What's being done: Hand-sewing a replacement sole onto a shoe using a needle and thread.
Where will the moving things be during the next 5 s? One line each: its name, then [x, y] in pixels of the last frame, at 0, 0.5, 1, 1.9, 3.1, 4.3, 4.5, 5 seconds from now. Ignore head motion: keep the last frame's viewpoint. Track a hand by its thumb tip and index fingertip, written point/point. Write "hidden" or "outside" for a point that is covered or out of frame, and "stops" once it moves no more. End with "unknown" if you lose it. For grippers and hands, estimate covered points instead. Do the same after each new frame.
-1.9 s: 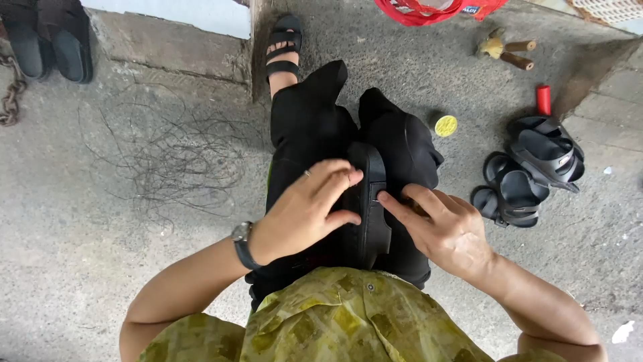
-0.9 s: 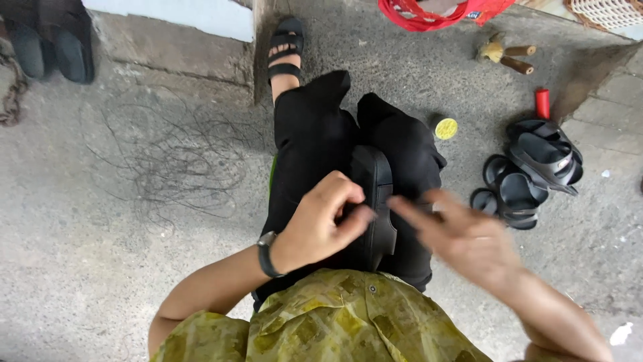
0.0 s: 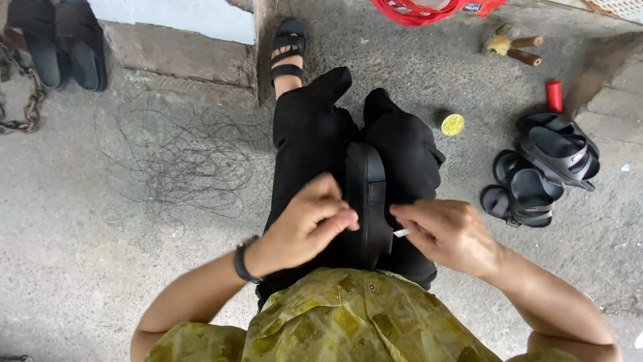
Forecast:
wooden-handled stitching awl: [412, 231] [406, 203] [398, 196] [399, 198] hidden [402, 191] stops
black sewing thread: [366, 217] [354, 195] [344, 174] hidden [367, 212] [349, 172] stops
left hand: [354, 219]/[350, 230] [305, 78]/[291, 84] [362, 207]/[353, 174] [353, 206]/[348, 193] [370, 223]/[357, 202] [364, 206]/[355, 173] stops
right hand: [402, 218]/[391, 212] [397, 211]/[387, 189] [412, 199]/[378, 189] [405, 199]/[375, 190] [450, 225]/[440, 186] [415, 191]/[380, 186] [416, 193]/[382, 183] [402, 195]/[378, 185]

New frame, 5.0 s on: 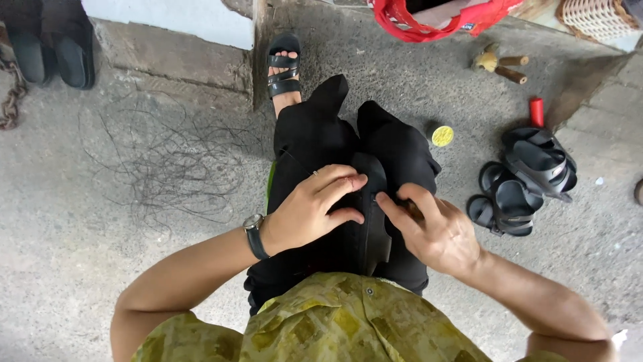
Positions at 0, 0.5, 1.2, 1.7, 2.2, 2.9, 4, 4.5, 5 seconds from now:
wooden-handled stitching awl: [408, 207] [397, 202] [386, 199] [381, 204] [399, 233] [402, 239] [432, 211] [415, 198] [391, 197]
black sewing thread: [352, 182] [296, 166] [349, 181] [347, 197] [299, 192] [304, 202] [355, 153] [357, 174] [355, 175]
left hand: [371, 218]/[361, 186] [369, 217]/[360, 180] [368, 216]/[361, 178] [354, 212]/[357, 196] [379, 218]/[379, 223] [378, 230]/[368, 238] [341, 69]/[330, 118] [372, 218]/[368, 174] [373, 215]/[369, 172]
right hand: [405, 207]/[382, 197] [396, 210]/[386, 198] [395, 205]/[372, 194] [386, 209]/[380, 195] [418, 237]/[399, 224] [425, 238]/[410, 232] [406, 204]/[400, 190] [422, 198]/[391, 189] [396, 199]/[378, 189]

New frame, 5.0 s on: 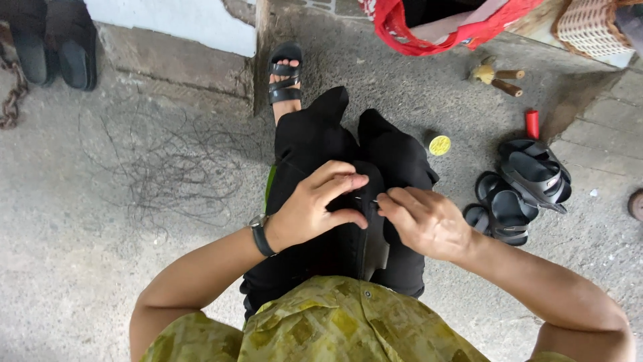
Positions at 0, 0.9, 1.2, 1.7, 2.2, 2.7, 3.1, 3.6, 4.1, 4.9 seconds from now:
wooden-handled stitching awl: [388, 203] [380, 204] [423, 204] [408, 229] [419, 222] [412, 224] [418, 209] [412, 211] [393, 212] [387, 211]
black sewing thread: [353, 181] [347, 200] hidden hidden hidden hidden hidden hidden [354, 186] [350, 181]
left hand: [370, 221]/[366, 179] [356, 220]/[345, 195] [368, 224]/[368, 185] [381, 214]/[381, 220] [372, 230]/[366, 227] [369, 219]/[362, 232] [363, 123]/[375, 150] [347, 196]/[355, 165] [371, 224]/[364, 189] [368, 224]/[361, 183]
right hand: [393, 205]/[375, 196] [391, 204]/[360, 191] [422, 204]/[385, 198] [424, 228]/[401, 227] [418, 222]/[410, 198] [405, 219]/[395, 213] [400, 208]/[387, 210] [421, 211]/[385, 204] [409, 217]/[380, 206] [392, 215]/[374, 203]

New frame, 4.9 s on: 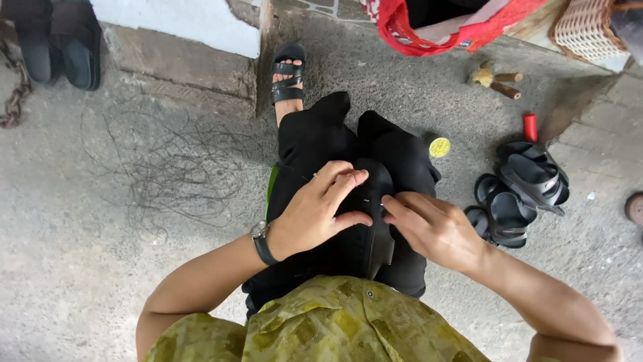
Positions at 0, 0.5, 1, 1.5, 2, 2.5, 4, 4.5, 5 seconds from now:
black slide sandal: [373, 219] [365, 221] [368, 220] [373, 220] [370, 227] [372, 231] [344, 218] [344, 218] [180, 336]
wooden-handled stitching awl: [390, 207] [391, 207] [387, 208] [454, 223] [400, 208] [416, 213] [300, 294] hidden hidden
black sewing thread: [354, 178] [348, 184] [356, 206] [297, 195] [300, 212] [382, 204] hidden hidden hidden
left hand: [371, 220]/[364, 179] [365, 223]/[360, 185] [357, 221]/[355, 220] [381, 224]/[382, 200] [368, 236]/[370, 216] [362, 234]/[361, 216] [278, 197]/[278, 172] [171, 284]/[168, 276] [162, 304]/[165, 304]
right hand: [394, 211]/[377, 199] [397, 209]/[371, 204] [386, 213]/[381, 200] [463, 234]/[424, 216] [396, 211]/[392, 196] [394, 213]/[393, 204] [302, 286]/[290, 277] unknown

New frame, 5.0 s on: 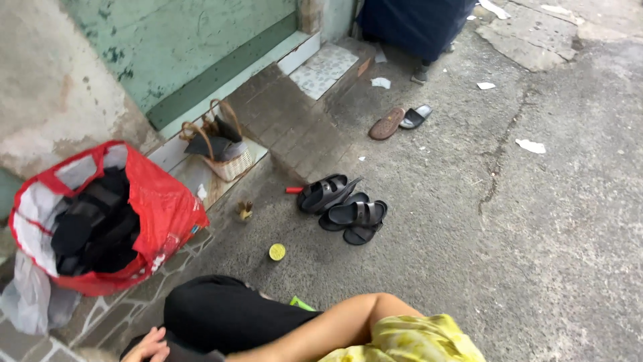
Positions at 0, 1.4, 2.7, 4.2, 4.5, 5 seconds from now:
black slide sandal: [186, 354] [331, 245] [329, 238] [336, 243] [336, 239] [286, 207]
wooden-handled stitching awl: hidden [359, 201] [360, 191] hidden [362, 192] [353, 310]
red thread snips: hidden [337, 197] [334, 188] [323, 171] [340, 186] [342, 306]
left hand: [167, 348]/[170, 347] [334, 179]/[326, 182] [319, 201]/[312, 193] [328, 218]/[323, 204] [255, 237]/[286, 227] [307, 240]/[293, 211]
right hand: outside [333, 203]/[336, 188] [337, 192]/[333, 172] [313, 183]/[327, 164] [317, 205]/[330, 181] [344, 307]/[338, 293]

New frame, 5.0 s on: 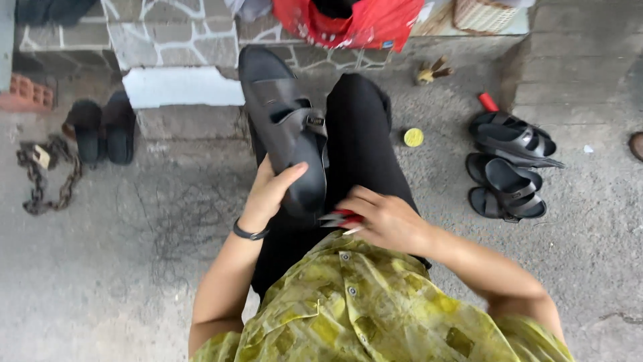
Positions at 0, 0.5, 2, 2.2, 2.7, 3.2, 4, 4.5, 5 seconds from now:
black slide sandal: [284, 129] [309, 116] [326, 144] [324, 144] [326, 144] [312, 147] [327, 149] [326, 149] [331, 147]
wooden-handled stitching awl: [356, 229] hidden hidden [359, 206] [368, 205] [342, 203] [346, 204] [348, 203] hidden
red thread snips: [342, 218] [343, 218] hidden hidden hidden [290, 225] stops
black sewing thread: hidden hidden [269, 185] [268, 182] [270, 185] [297, 188] [305, 190] [269, 212] [351, 199]
left hand: [307, 164]/[294, 141] [322, 137]/[313, 120] [345, 225]/[320, 162] [344, 221]/[319, 162] [347, 222]/[321, 165] [308, 197]/[310, 183] [299, 198]/[316, 182] [336, 220]/[331, 219] [308, 205]/[307, 202]
right hand: [347, 227]/[340, 213] [355, 221]/[343, 211] [377, 209]/[368, 182] [368, 214]/[350, 195] [372, 208]/[349, 200] [346, 214]/[340, 192] [348, 211]/[342, 198] [351, 210]/[343, 199] [577, 122]/[562, 90]

